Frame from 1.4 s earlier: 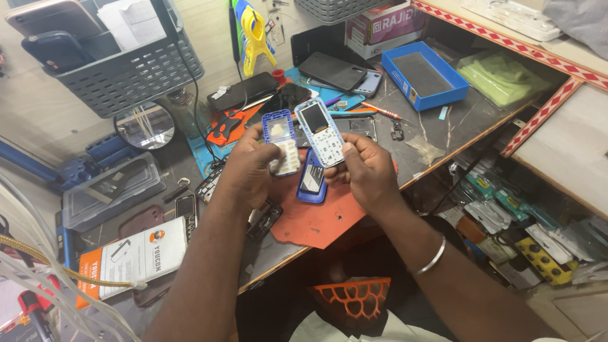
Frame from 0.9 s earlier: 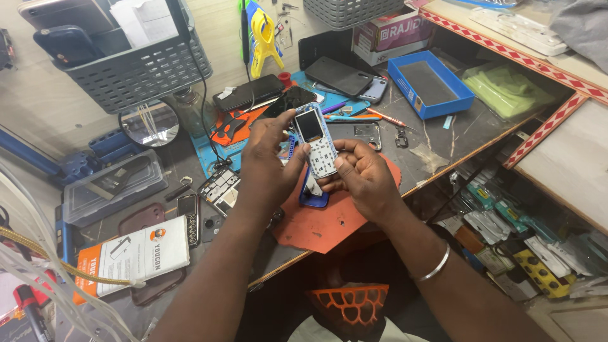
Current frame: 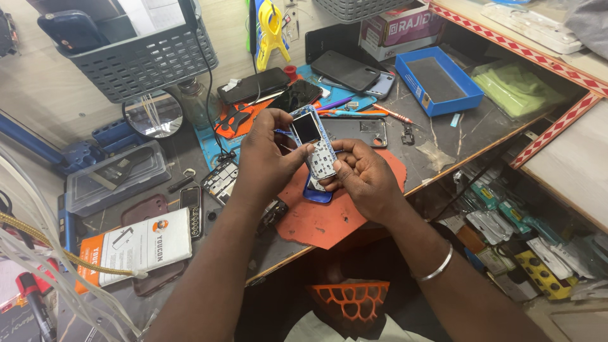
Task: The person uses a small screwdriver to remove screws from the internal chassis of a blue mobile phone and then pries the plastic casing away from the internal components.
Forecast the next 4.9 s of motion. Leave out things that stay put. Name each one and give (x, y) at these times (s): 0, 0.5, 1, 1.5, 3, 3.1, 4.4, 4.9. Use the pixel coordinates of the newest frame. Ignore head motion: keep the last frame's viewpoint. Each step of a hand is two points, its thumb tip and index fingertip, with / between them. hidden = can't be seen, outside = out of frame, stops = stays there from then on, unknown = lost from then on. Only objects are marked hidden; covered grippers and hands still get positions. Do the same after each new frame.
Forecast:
light blue phone chassis with circuit board and screen: (313, 143) (319, 136) (321, 133) (317, 160) (317, 170) (317, 171) (318, 172) (317, 176)
left hand: (314, 148)/(290, 123) (314, 146)/(289, 125) (312, 141)/(301, 121) (312, 155)/(313, 137) (311, 155)/(324, 150) stops
right hand: (336, 162)/(328, 149) (341, 158)/(333, 144) (342, 158)/(336, 143) (338, 163)/(346, 133) (326, 171)/(331, 160) (327, 171)/(331, 162) (326, 174)/(332, 164) (324, 174)/(336, 179)

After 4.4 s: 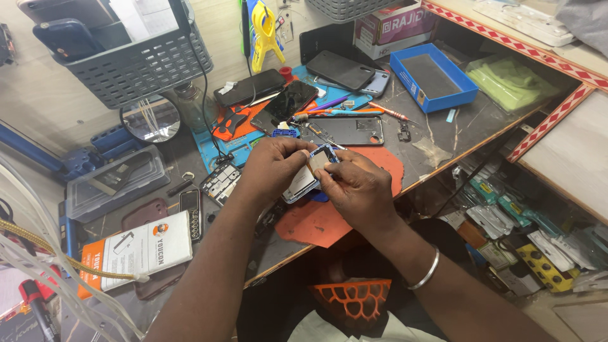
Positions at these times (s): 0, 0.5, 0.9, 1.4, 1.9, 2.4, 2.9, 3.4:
light blue phone chassis with circuit board and screen: (312, 172) (312, 176) (311, 171) (310, 178) (316, 174) (318, 176) (323, 173) (328, 171)
left hand: (306, 158)/(317, 152) (308, 160)/(316, 153) (305, 155)/(313, 148) (310, 161)/(316, 151) (316, 163)/(319, 151) (319, 167)/(323, 155) (315, 143)/(324, 158) (314, 162)/(319, 157)
right hand: (319, 173)/(325, 163) (318, 173)/(330, 178) (318, 176)/(323, 162) (320, 177)/(326, 172) (328, 172)/(333, 167) (334, 169)/(336, 165) (335, 168)/(343, 137) (341, 165)/(342, 146)

